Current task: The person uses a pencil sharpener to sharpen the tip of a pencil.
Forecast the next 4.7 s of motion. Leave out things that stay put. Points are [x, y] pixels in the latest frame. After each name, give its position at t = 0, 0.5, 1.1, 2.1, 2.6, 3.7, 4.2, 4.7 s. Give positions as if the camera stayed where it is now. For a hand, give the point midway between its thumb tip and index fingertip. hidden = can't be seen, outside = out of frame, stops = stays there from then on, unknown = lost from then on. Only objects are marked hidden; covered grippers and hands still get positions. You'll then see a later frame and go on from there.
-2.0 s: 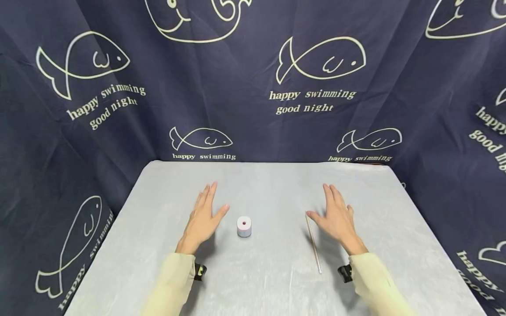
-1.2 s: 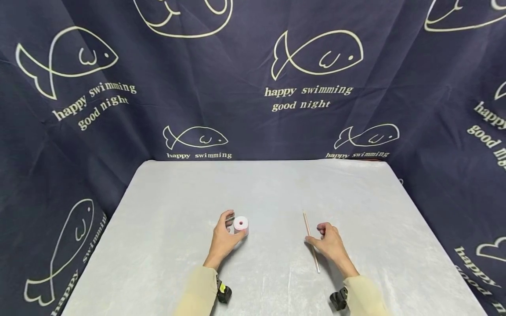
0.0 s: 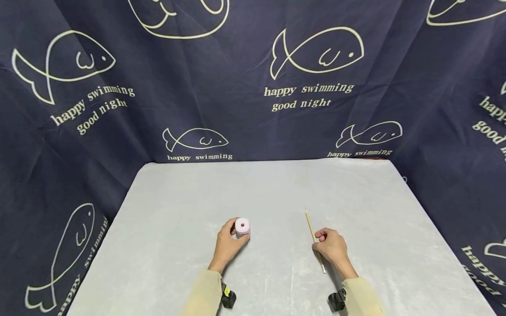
small blue and pink pencil sharpener: [242, 227] [241, 228] [231, 214] [243, 214] [249, 220] [246, 237] [251, 243] [241, 234]
yellow pencil: [315, 241] [318, 240] [314, 224] [291, 215] [283, 220] [290, 236] [286, 245] [277, 239]
left hand: [250, 229] [250, 228] [240, 215] [250, 214] [255, 220] [258, 238] [263, 243] [253, 235]
right hand: [321, 244] [324, 241] [323, 230] [307, 217] [300, 220] [293, 235] [286, 248] [283, 242]

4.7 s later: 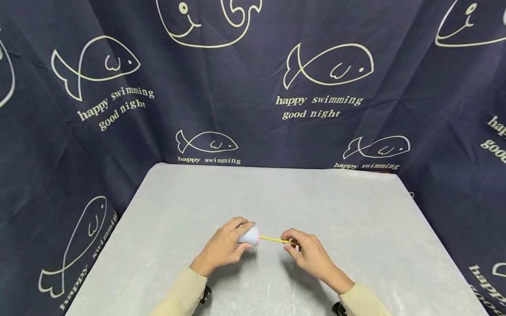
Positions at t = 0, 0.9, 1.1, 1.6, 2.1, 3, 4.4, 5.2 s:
small blue and pink pencil sharpener: [248, 234] [251, 230] [250, 232] [253, 232] [256, 233] [254, 233] [250, 237] [261, 255]
yellow pencil: [283, 241] [287, 231] [286, 232] [288, 232] [289, 237] [291, 234] [291, 238] [293, 258]
left hand: [259, 236] [261, 231] [261, 233] [264, 231] [267, 233] [266, 234] [265, 235] [274, 254]
right hand: [288, 245] [294, 232] [293, 232] [291, 234] [294, 241] [297, 231] [297, 237] [297, 260]

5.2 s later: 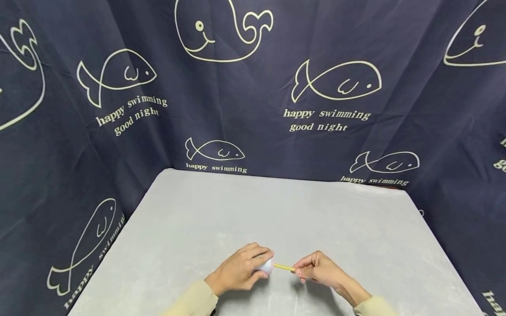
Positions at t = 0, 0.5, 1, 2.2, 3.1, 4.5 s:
small blue and pink pencil sharpener: [263, 264] [256, 247] [258, 250] [253, 252] [253, 252] [259, 258]
yellow pencil: [296, 269] [293, 251] [294, 253] [291, 254] [287, 259] [290, 262]
left hand: [277, 264] [270, 245] [274, 251] [268, 250] [268, 252] [272, 259]
right hand: [299, 272] [298, 252] [295, 254] [294, 253] [292, 263] [291, 267]

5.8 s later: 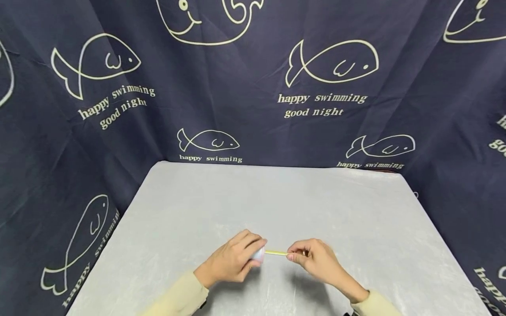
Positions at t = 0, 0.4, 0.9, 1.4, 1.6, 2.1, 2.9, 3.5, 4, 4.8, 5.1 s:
small blue and pink pencil sharpener: [255, 252] [255, 249] [252, 246] [250, 258] [253, 260] [255, 256] [246, 245] stops
yellow pencil: [289, 255] [288, 252] [290, 248] [289, 260] [290, 263] [288, 259] [285, 247] stops
left hand: [270, 252] [269, 250] [268, 242] [268, 256] [272, 258] [270, 255] [263, 241] [262, 235] [263, 245] [260, 236] [261, 238]
right hand: [291, 259] [293, 258] [298, 249] [293, 260] [290, 264] [291, 264] [293, 247] [290, 243] [284, 253] [289, 241] [289, 243]

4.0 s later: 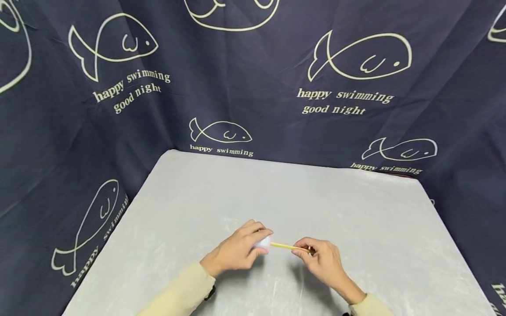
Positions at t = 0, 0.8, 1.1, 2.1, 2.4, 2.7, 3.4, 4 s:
small blue and pink pencil sharpener: [261, 242] [261, 237] [259, 240] [260, 238] [261, 242] [261, 243] [266, 241] [269, 234]
yellow pencil: [293, 248] [297, 241] [298, 245] [297, 243] [302, 246] [298, 246] [299, 245] [307, 236]
left hand: [275, 244] [274, 235] [274, 237] [275, 237] [278, 237] [278, 244] [282, 240] [283, 235]
right hand: [296, 254] [304, 242] [305, 245] [305, 246] [310, 242] [301, 248] [308, 250] [315, 236]

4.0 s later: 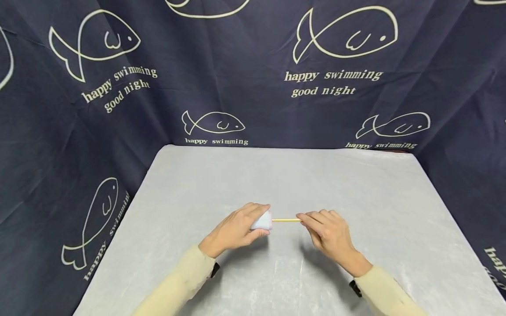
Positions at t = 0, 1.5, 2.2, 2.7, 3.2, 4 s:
small blue and pink pencil sharpener: [261, 220] [255, 222] [257, 224] [264, 230] [252, 221] [259, 239]
yellow pencil: [296, 220] [288, 223] [294, 224] [295, 232] [290, 221] [290, 243]
left hand: [274, 220] [270, 222] [272, 223] [279, 230] [267, 220] [274, 239]
right hand: [305, 220] [298, 223] [304, 223] [302, 236] [299, 222] [299, 247]

